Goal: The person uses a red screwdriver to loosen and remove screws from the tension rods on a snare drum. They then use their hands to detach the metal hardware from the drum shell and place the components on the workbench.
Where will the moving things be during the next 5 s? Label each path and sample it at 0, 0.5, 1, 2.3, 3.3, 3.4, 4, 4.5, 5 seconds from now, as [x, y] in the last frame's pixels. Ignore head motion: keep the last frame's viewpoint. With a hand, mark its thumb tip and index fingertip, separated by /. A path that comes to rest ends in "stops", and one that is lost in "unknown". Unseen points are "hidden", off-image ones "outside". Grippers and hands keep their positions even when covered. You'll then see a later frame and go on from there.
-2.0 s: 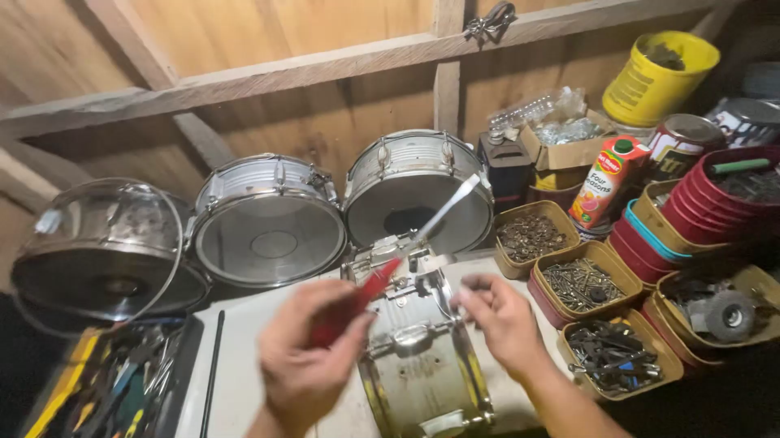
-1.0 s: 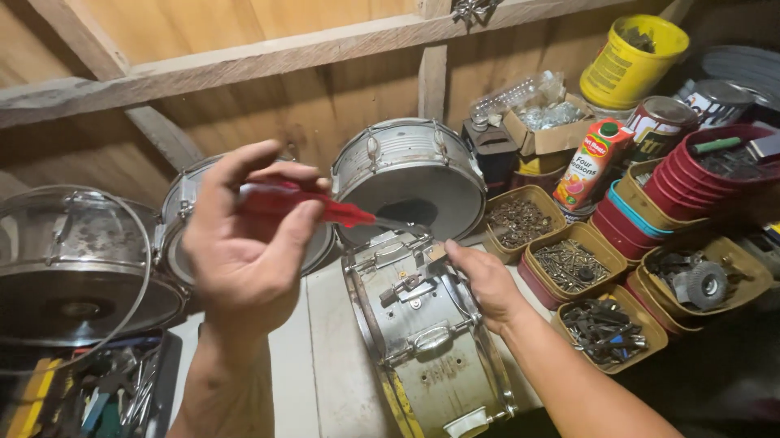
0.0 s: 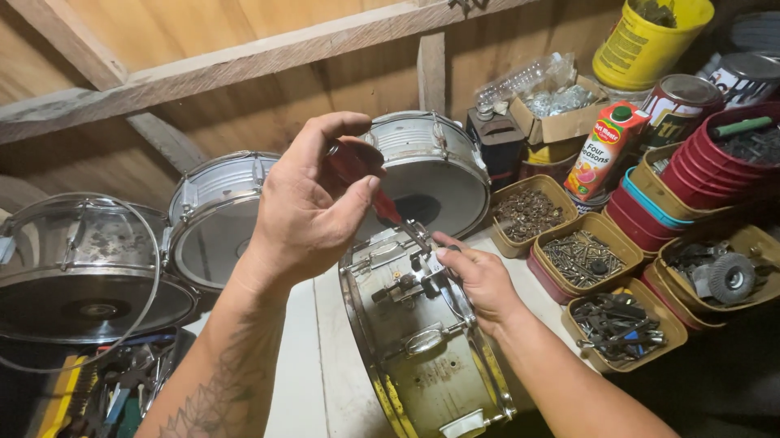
red-handled screwdriver: [378, 198] [378, 193] [388, 190] [408, 182] [422, 164] [425, 158] [410, 157] [387, 160] [363, 177]
yellow-stained snare drum: [424, 341] [424, 338] [426, 340] [408, 347] [418, 349] [418, 349] [421, 346] [416, 339] [409, 336]
left hand: [373, 178]/[367, 124] [370, 168]/[369, 116] [383, 157]/[385, 106] [411, 132]/[410, 102] [434, 140]/[421, 78] [448, 148]/[424, 91] [450, 125]/[402, 128] [398, 159]/[389, 111] [391, 171]/[366, 134]
right hand: [439, 253]/[429, 254] [438, 253]/[430, 257] [437, 253]/[428, 256] [437, 257]/[434, 240] [442, 258]/[437, 243] [439, 256]/[433, 244] [470, 247]/[447, 246] [453, 260]/[439, 261] [441, 252]/[428, 257]

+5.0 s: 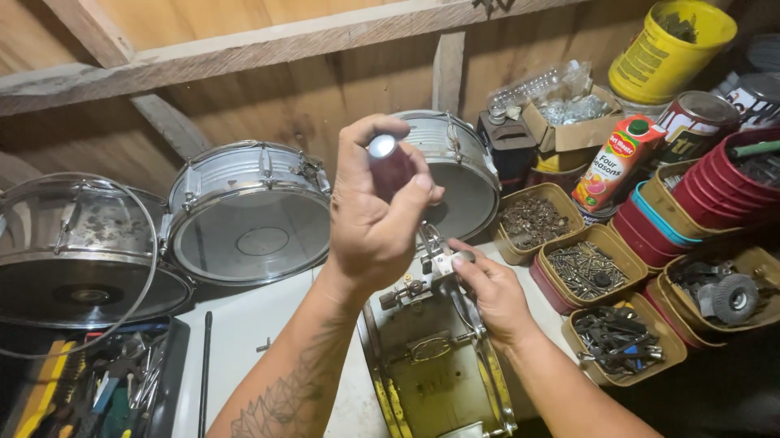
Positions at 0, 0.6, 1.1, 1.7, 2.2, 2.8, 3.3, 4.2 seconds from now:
red-handled screwdriver: [397, 180] [399, 183] [431, 173] [413, 231] [410, 222] [398, 241] [412, 258] [443, 236]
left hand: [426, 175]/[405, 135] [417, 181]/[401, 141] [458, 182]/[435, 119] [471, 209]/[414, 190] [451, 213]/[421, 194] [431, 260]/[421, 241] [456, 267]/[437, 266] [488, 247]/[463, 255]
right hand: [456, 258]/[442, 262] [456, 260]/[444, 250] [455, 260]/[449, 244] [458, 269]/[451, 263] [458, 275]/[446, 269] stops

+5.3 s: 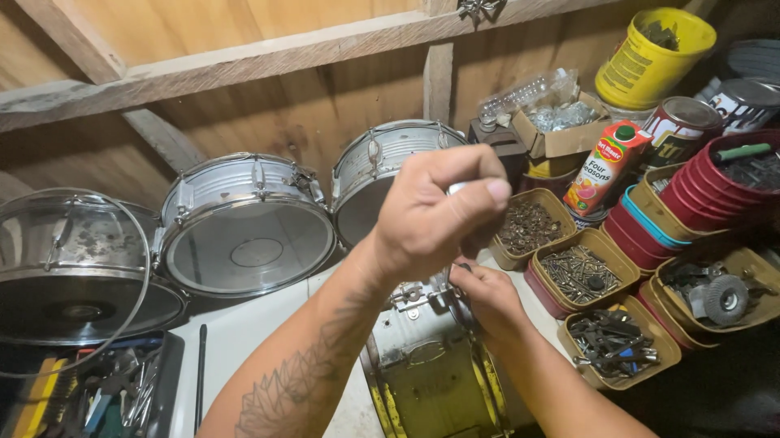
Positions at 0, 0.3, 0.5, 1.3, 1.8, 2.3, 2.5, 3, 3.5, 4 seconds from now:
red-handled screwdriver: [456, 201] [445, 213] [452, 190] [477, 214] [462, 205] [464, 213] [463, 212] [484, 228] hidden hidden
yellow-stained snare drum: [433, 355] [431, 357] [430, 359] [433, 372] [432, 363] [430, 362] [430, 361] [389, 253] [387, 255] [455, 404]
left hand: [507, 188]/[488, 214] [488, 160]/[478, 190] [495, 157]/[489, 191] [478, 237]/[492, 184] [497, 210]/[460, 151] [478, 221]/[467, 157] [493, 219]/[459, 159] [478, 261]/[515, 212] [523, 261]/[477, 271] [481, 265]/[496, 194]
right hand: [445, 271]/[447, 285] [443, 270]/[429, 262] [441, 263]/[453, 288] [441, 275]/[444, 285] [441, 270]/[450, 293] [445, 280]/[437, 286] [443, 271]/[446, 289] [458, 287]/[470, 302] [466, 278]/[470, 291] [459, 282]/[459, 302]

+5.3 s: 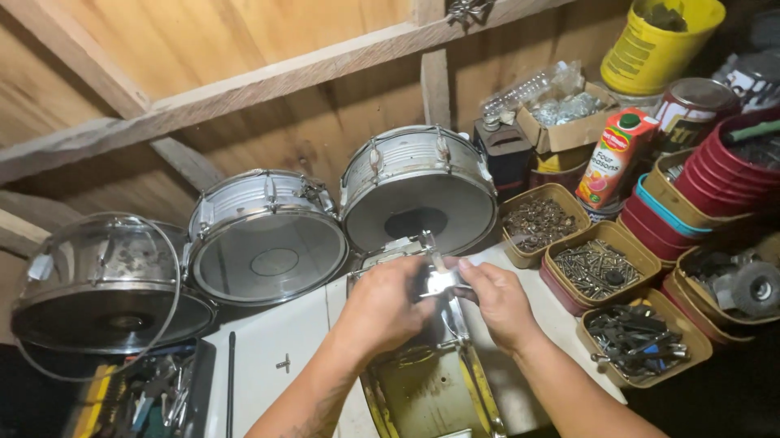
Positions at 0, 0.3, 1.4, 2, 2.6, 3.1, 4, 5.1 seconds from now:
red-handled screwdriver: hidden [365, 364] [355, 349] [363, 382] [363, 381] [364, 383] [364, 389] [307, 402]
yellow-stained snare drum: [424, 359] [435, 367] [430, 366] [419, 372] [420, 368] [424, 366] [419, 374] [423, 363]
translucent plastic snare strap: [448, 275] [480, 250] [418, 279] [439, 274] [456, 270] [507, 256] [467, 290] [500, 248]
left hand: [435, 305]/[431, 269] [430, 304]/[424, 267] [394, 303]/[382, 271] [416, 323]/[403, 281] [413, 319]/[400, 282] [413, 321]/[399, 283] [416, 324]/[406, 283] [281, 358]/[274, 345]
right hand: [456, 259]/[451, 275] [455, 281]/[437, 265] [430, 297]/[427, 283] [443, 296]/[438, 290] [464, 260]/[446, 276] [495, 249]/[467, 269] [456, 309]/[463, 332] [432, 289]/[429, 291]

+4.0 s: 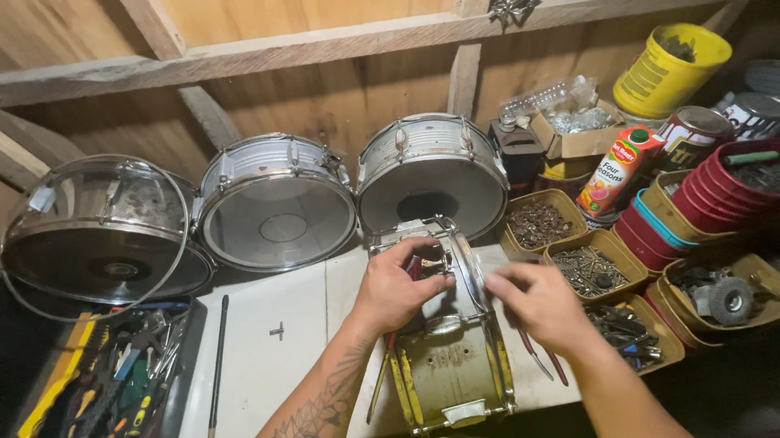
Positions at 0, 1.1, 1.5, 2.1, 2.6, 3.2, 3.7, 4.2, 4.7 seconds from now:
red-handled screwdriver: [391, 338] [309, 363] [322, 370] [288, 306] [326, 271] [339, 265] [343, 263] stops
translucent plastic snare strap: [490, 262] [526, 226] stops
left hand: [448, 281]/[438, 245] [288, 317]/[280, 305] [295, 351]/[285, 355] [288, 297]/[288, 260] [281, 268]/[263, 257] [306, 267]/[287, 258] [308, 257]/[295, 255] [314, 247]/[297, 259] [312, 240]/[299, 254]
right hand: [484, 274]/[486, 297] [459, 257]/[453, 259] stops

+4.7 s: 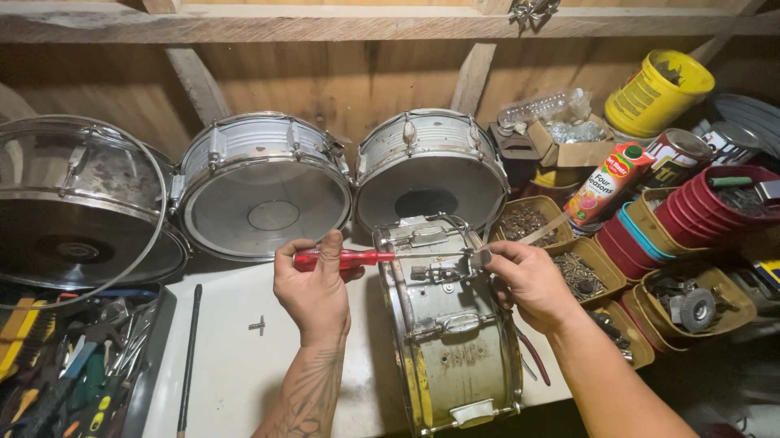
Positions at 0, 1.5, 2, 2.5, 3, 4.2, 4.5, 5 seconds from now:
left hand: [332, 230]/[313, 244] [336, 243]/[319, 241] [328, 252]/[327, 239] [324, 241]/[328, 245] [329, 257]/[324, 240] [329, 262]/[328, 235] [327, 246]/[324, 243] [325, 244]/[325, 245]

